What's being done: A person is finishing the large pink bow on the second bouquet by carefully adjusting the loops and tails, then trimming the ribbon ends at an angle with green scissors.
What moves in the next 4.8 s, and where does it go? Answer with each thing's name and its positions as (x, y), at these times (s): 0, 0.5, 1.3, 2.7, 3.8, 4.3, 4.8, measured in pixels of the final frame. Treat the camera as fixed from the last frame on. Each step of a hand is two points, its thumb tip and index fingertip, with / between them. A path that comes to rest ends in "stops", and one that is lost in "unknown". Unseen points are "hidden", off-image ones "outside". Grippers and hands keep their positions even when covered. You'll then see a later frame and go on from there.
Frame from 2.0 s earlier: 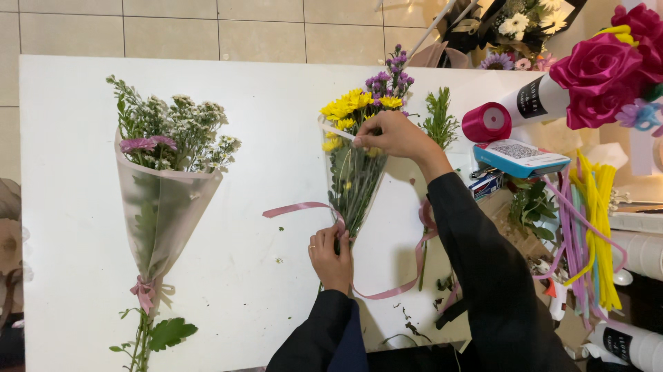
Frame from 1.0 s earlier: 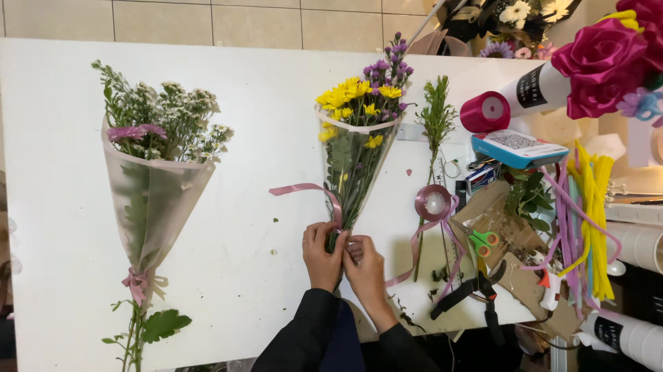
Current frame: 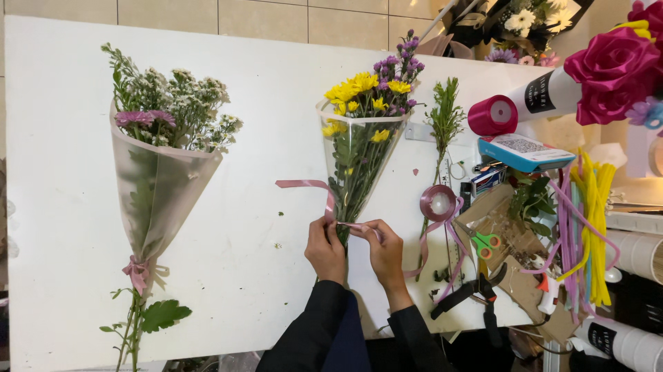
pink satin ribbon: (341, 223) (335, 223) (344, 223) (336, 221) (323, 222) stops
left hand: (331, 223)/(329, 222) (322, 224)/(318, 222) (334, 216)/(331, 213) (310, 212)/(291, 194) (319, 222)/(319, 215) (322, 223)/(323, 218) (323, 231)/(320, 213)
right hand: (364, 227)/(357, 231) (364, 227)/(359, 228) (369, 225)/(366, 228) (357, 230)/(351, 227) (326, 233)/(328, 218) (327, 229)/(329, 224) (334, 223)/(332, 219)

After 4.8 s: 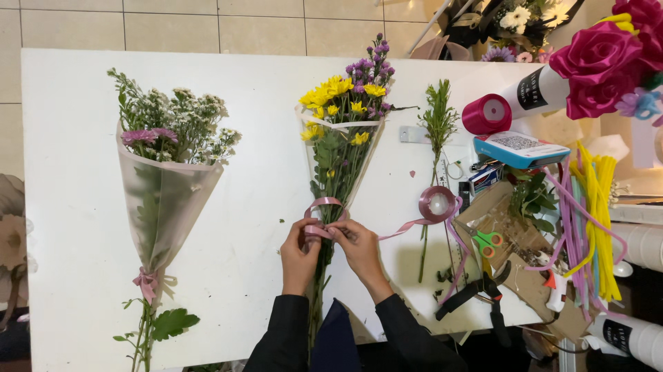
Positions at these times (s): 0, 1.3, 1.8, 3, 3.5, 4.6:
left hand: (320, 238)/(316, 220) (320, 231)/(320, 238) (321, 225)/(314, 217) (317, 227)/(312, 223) (321, 224)/(316, 224) (325, 226)/(320, 225)
right hand: (330, 229)/(328, 225) (344, 221)/(336, 233) (335, 237)/(336, 226) (327, 231)/(329, 229) (329, 234)/(331, 227) (327, 242)/(323, 247)

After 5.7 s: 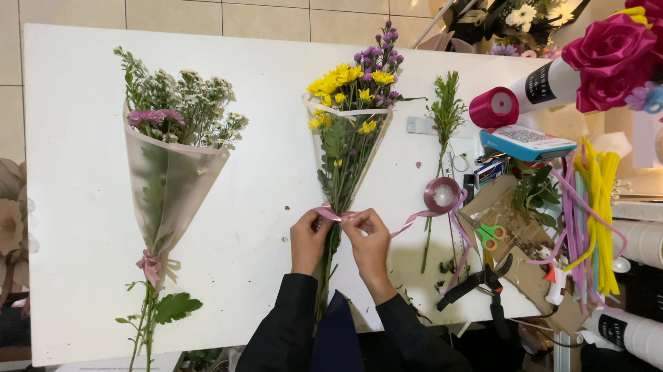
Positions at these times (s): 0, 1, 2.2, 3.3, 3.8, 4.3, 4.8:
pink satin ribbon: (338, 217) (339, 236) (339, 233) stops
left hand: (335, 215)/(330, 214) (339, 230)/(334, 234) (337, 230)/(335, 229) (338, 229)/(334, 227) (338, 229)/(332, 227) (340, 228)/(335, 226) (338, 228)/(329, 227)
right hand: (342, 222)/(353, 227) (331, 259)/(341, 258) (346, 243)/(349, 237) (341, 234)/(344, 233) (340, 236)/(343, 236) (341, 236)/(346, 236) (338, 235)/(345, 229)

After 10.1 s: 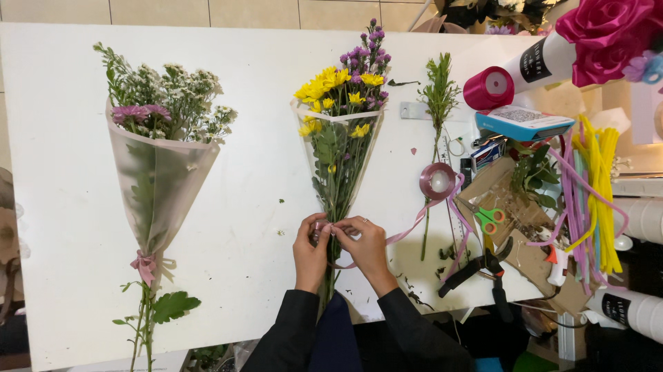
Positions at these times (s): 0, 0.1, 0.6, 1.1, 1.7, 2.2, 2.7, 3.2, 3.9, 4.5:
left hand: (329, 226)/(326, 215) (330, 228)/(325, 215) (329, 227)/(327, 220) (339, 231)/(334, 222) (335, 229)/(333, 225) (335, 228)/(333, 225) (335, 228)/(328, 217) (329, 225)/(329, 223) (335, 227)/(335, 226) (329, 223)/(331, 222)
right hand: (334, 229)/(334, 227) (334, 229)/(335, 227) (340, 228)/(340, 227) (344, 225)/(343, 226) (347, 225)/(343, 218) (343, 223)/(342, 221) (341, 219)/(340, 221) (342, 229)/(341, 225) (344, 225)/(348, 226) (353, 220)/(351, 213)

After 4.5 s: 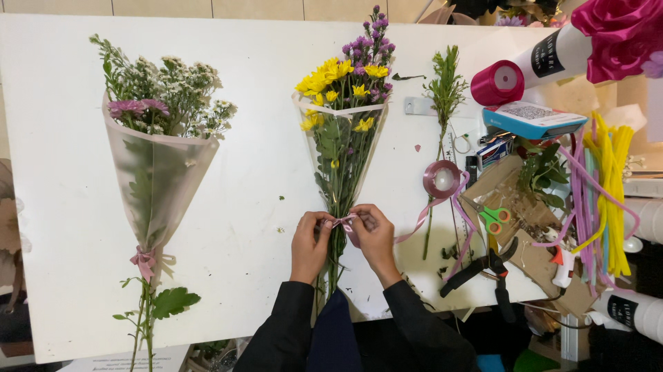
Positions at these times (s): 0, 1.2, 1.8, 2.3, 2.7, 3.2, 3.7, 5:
left hand: (330, 221)/(331, 219) (326, 216)/(319, 204) (320, 216)/(311, 204) (320, 218)/(315, 206) (348, 222)/(344, 214) (343, 222)/(342, 224) (341, 222)/(343, 217) (320, 229)/(314, 216)
right hand: (354, 218)/(352, 211) (356, 218)/(360, 209) (356, 218)/(364, 214) (352, 218)/(350, 208) (354, 219)/(350, 211) (358, 219)/(357, 230) (360, 207)/(359, 206) (346, 212)/(349, 209)

